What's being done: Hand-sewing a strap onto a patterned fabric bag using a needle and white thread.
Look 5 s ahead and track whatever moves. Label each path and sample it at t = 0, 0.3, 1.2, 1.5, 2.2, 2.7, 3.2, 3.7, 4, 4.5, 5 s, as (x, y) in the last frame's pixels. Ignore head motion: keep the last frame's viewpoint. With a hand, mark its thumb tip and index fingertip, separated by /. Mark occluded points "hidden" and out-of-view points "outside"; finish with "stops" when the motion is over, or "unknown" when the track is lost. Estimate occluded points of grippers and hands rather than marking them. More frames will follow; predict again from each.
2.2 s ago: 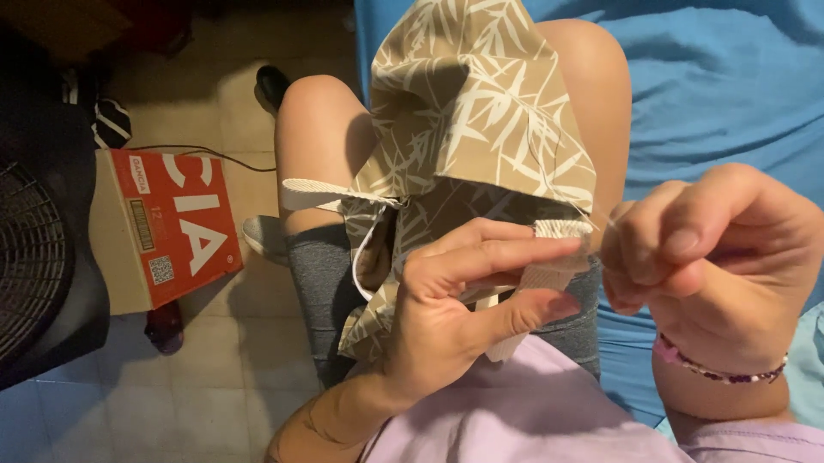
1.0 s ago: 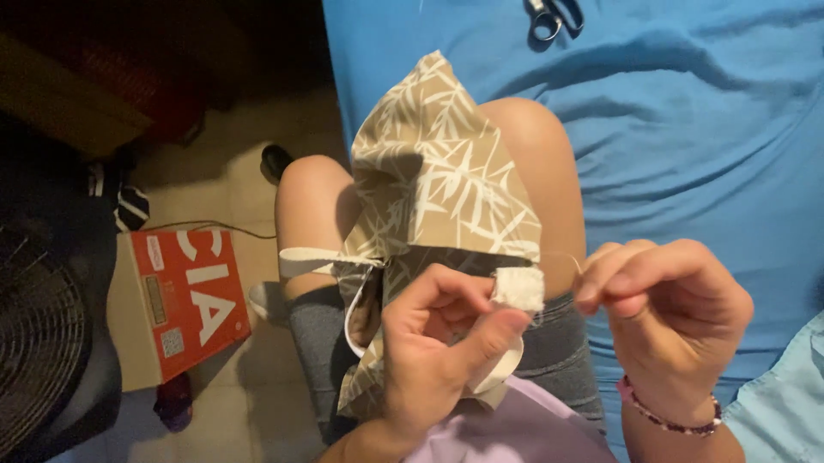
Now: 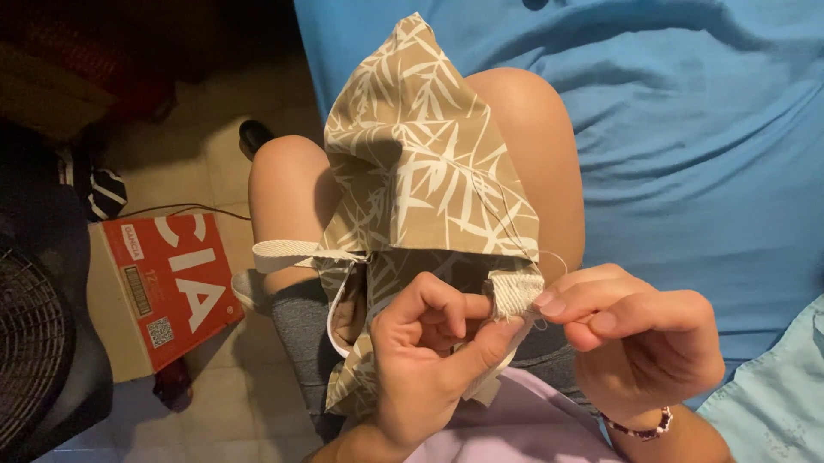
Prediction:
tan leaf-patterned fabric bag with white strap: (427, 212) (426, 213) (419, 218) (417, 222) (387, 231) (389, 223) (392, 216) (391, 223) (390, 223) stops
sewing needle with white thread: (530, 311) (527, 310) (497, 306) (483, 310) (430, 289) (396, 275) (400, 284) (404, 295) stops
left hand: (513, 326)/(458, 339) (510, 326)/(455, 340) (496, 325)/(446, 333) (490, 326)/(442, 330) (388, 308)/(391, 304) (385, 293)/(400, 289) (386, 297)/(399, 291) (393, 307)/(406, 304) stops
right hand: (581, 329)/(608, 326) (579, 329)/(605, 325) (534, 287)/(536, 310) (523, 288)/(512, 313) (386, 277)/(377, 265) (399, 270)/(393, 278) (421, 323)/(408, 305) (437, 316)/(430, 297) (413, 301)/(423, 297) (404, 293)/(424, 304) (408, 289)/(428, 302)

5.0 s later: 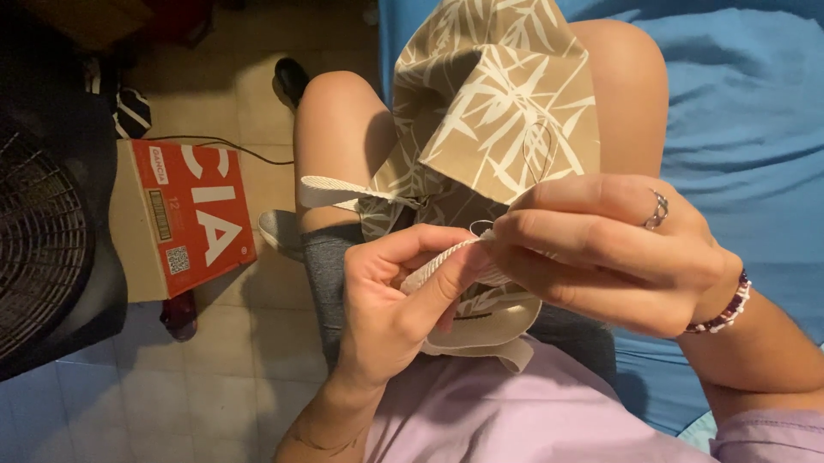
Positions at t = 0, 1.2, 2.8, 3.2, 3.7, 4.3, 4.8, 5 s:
tan leaf-patterned fabric bag with white strap: (479, 162) (461, 184) (456, 189) (458, 191) (451, 191) (449, 184) (461, 182) (469, 182)
sewing needle with white thread: (488, 237) (549, 275) hidden hidden hidden hidden hidden (570, 262)
left hand: (475, 252)/(484, 253) (486, 319)/(498, 319) (493, 339)/(504, 316) (497, 320)/(489, 315) (474, 334)/(482, 327) (472, 341)/(450, 314) (483, 292)/(495, 274) (522, 319)/(517, 297)
right hand: (501, 233)/(519, 250) (548, 280)/(548, 293) unknown

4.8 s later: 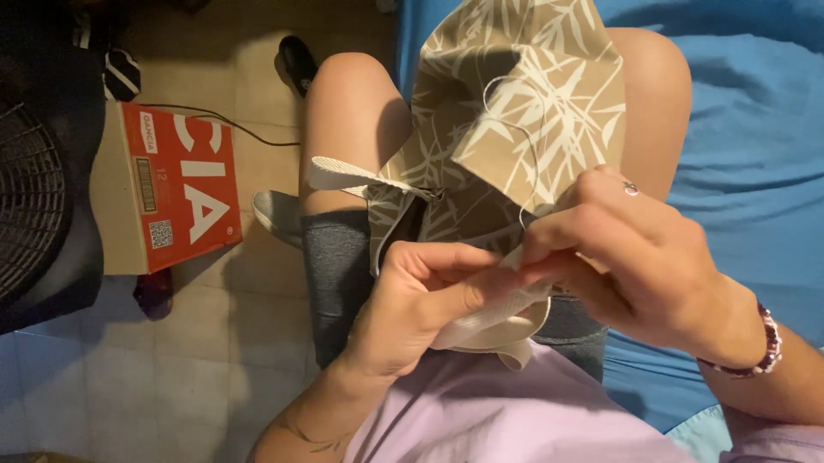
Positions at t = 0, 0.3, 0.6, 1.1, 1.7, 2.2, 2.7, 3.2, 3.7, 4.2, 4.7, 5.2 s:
tan leaf-patterned fabric bag with white strap: (496, 170) (500, 171) (512, 170) (514, 172) (512, 173) (511, 173) (513, 173) (506, 173) (510, 173) (508, 172) (510, 171) (514, 175)
sewing needle with white thread: hidden (602, 258) (616, 297) (586, 307) (578, 305) (575, 303) (563, 297) (559, 295) (562, 288) (553, 279) (545, 281) (530, 253)
left hand: (506, 283)/(518, 266) (544, 312)/(539, 291) (547, 321)/(540, 294) (550, 319)/(544, 292) (548, 319)/(543, 292) (547, 319)/(542, 296) (527, 309)/(531, 289) (533, 305)/(528, 289) (537, 299)/(529, 278) (527, 284)/(518, 272) (533, 291)/(510, 271) (507, 276)/(521, 259)
right hand: (539, 256)/(532, 248) (686, 246)/(620, 247) (656, 318)/(636, 282) (629, 341)/(608, 292) (628, 343)/(600, 293) (620, 339)/(594, 291) (602, 333)/(583, 282) (596, 331)/(578, 283) (594, 321)/(581, 275) (580, 302)/(561, 270) (567, 296)/(559, 271) (529, 236)/(547, 232)

